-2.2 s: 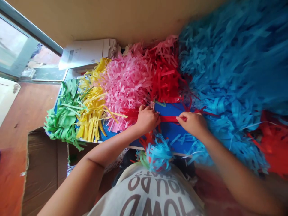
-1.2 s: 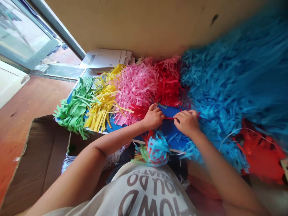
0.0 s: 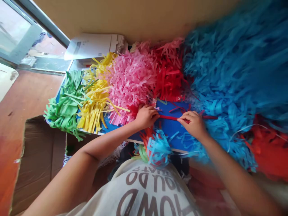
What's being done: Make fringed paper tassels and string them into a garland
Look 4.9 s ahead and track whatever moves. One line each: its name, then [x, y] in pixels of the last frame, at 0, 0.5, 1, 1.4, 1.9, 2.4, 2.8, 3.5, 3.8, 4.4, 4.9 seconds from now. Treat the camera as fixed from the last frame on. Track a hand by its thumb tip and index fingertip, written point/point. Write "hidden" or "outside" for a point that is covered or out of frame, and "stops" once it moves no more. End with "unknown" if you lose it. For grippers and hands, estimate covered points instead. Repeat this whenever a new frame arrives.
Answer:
red fringed paper tassel: [167, 118] [169, 118] [167, 118] [169, 114] [168, 119] [169, 119] [170, 119] [175, 125] [173, 149] [160, 149] [161, 144]
left hand: [159, 115]/[157, 116] [161, 116]/[161, 115] [165, 117]/[161, 118] [165, 115]/[162, 115] [162, 117]/[160, 117] [161, 117]/[158, 116] [163, 117]/[163, 116] [166, 121]/[170, 120] [167, 135]/[174, 133] [167, 136]/[171, 133] [164, 135]/[166, 132]
right hand: [178, 118]/[179, 120] [178, 117]/[178, 118] [172, 117]/[173, 119] [173, 116]/[173, 117] [177, 120]/[176, 121] [179, 120]/[180, 122] [179, 119]/[180, 120] [173, 119]/[169, 120] [173, 142]/[172, 138] [172, 132]/[174, 127] [166, 129]/[165, 129]

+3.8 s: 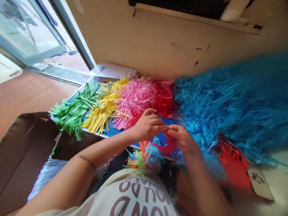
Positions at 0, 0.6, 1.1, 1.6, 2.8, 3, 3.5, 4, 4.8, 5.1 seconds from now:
red fringed paper tassel: [167, 139] [160, 142] [158, 142] [147, 138] [150, 145] [150, 143] [151, 144] [152, 143] [148, 140] [149, 140]
thin white string: [213, 144] [213, 144] [213, 144] [213, 144] [213, 144] [213, 144] [213, 144] [213, 144] [206, 147] [212, 145]
left hand: [164, 130]/[168, 130] [164, 129]/[166, 129] [162, 130]/[163, 129] [154, 122]/[154, 125] [161, 133]/[163, 134] [161, 134]/[160, 134] [165, 134]/[163, 135] [167, 135]/[168, 135] [166, 131]/[167, 131] [167, 129]/[164, 128]
right hand: [168, 131]/[166, 133] [167, 127]/[168, 127] [163, 127]/[163, 128] [171, 120]/[170, 121] [165, 134]/[166, 132] [164, 134]/[165, 132] [167, 135]/[166, 135] [170, 135]/[169, 134] [266, 156]/[265, 158] [278, 161]/[273, 159]

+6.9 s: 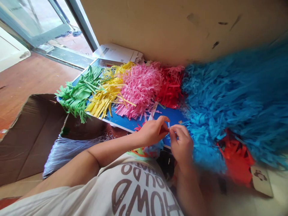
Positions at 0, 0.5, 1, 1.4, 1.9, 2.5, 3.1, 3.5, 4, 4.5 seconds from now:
red fringed paper tassel: [148, 130] [141, 133] [147, 141] stops
thin white string: [170, 128] [206, 174] hidden hidden hidden hidden hidden hidden hidden hidden
left hand: [167, 134]/[170, 123] [156, 160]/[155, 159] [145, 88]/[141, 83] [137, 103]/[137, 98] [132, 101]/[133, 100] [147, 79]/[150, 80] [137, 83]/[138, 75] [128, 79]/[130, 75] [142, 89]/[143, 90] [141, 85]/[141, 88]

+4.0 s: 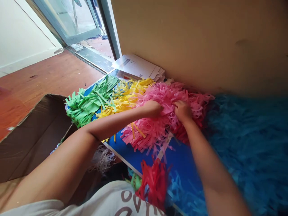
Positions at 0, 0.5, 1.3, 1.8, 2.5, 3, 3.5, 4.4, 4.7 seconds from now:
pink fringed paper tassel: hidden [164, 109] [161, 100] [173, 74] [199, 140] [185, 161] [183, 162] [180, 158] [179, 158]
left hand: [159, 113]/[159, 113] [158, 109]/[158, 111] [159, 92]/[159, 92] [171, 38]/[170, 47] [184, 147]/[190, 145] [174, 167]/[177, 164] [175, 168]/[179, 165] [170, 152]/[170, 148] [174, 149]/[168, 148]
right hand: [176, 106]/[170, 104] [176, 106]/[171, 104] [163, 108]/[158, 100] [150, 108]/[152, 104] [195, 139]/[200, 133] [191, 172]/[192, 161] [197, 177]/[204, 169] [192, 166]/[188, 165] [192, 163]/[190, 169]

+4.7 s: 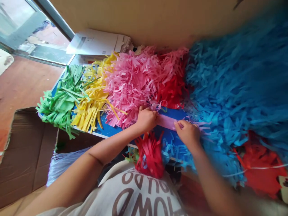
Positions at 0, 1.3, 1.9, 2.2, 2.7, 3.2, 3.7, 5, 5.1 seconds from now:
left hand: [159, 116]/[155, 118] [162, 120]/[162, 121] [158, 119]/[158, 118] [156, 118]/[158, 118] [160, 120]/[161, 121] [160, 116]/[156, 118] [160, 115]/[155, 118] [158, 118]/[158, 118] [159, 118]/[157, 118]
right hand: [176, 122]/[177, 127] [173, 124]/[172, 124] [179, 124]/[176, 124] [180, 131]/[180, 121] [171, 127]/[172, 124] [177, 122]/[177, 124] [177, 121]/[180, 127] [178, 124]/[176, 126] [178, 124]/[177, 126]

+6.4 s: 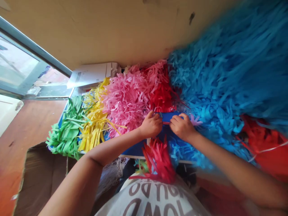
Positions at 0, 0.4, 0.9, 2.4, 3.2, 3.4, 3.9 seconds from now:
pink fringed paper tassel: [166, 123] [166, 124] [166, 125] [173, 144] [154, 173] [157, 164] [151, 159]
left hand: [162, 125]/[160, 125] [163, 124]/[163, 125] [157, 125]/[157, 125] [159, 121]/[168, 120] [164, 156]/[167, 150] [163, 150]/[163, 148] [165, 142]/[163, 141]
right hand: [171, 123]/[172, 127] [170, 123]/[170, 126] [176, 125]/[177, 127] [170, 128]/[169, 131] [164, 149]/[167, 142] [179, 142]/[179, 138] [184, 135]/[181, 135]

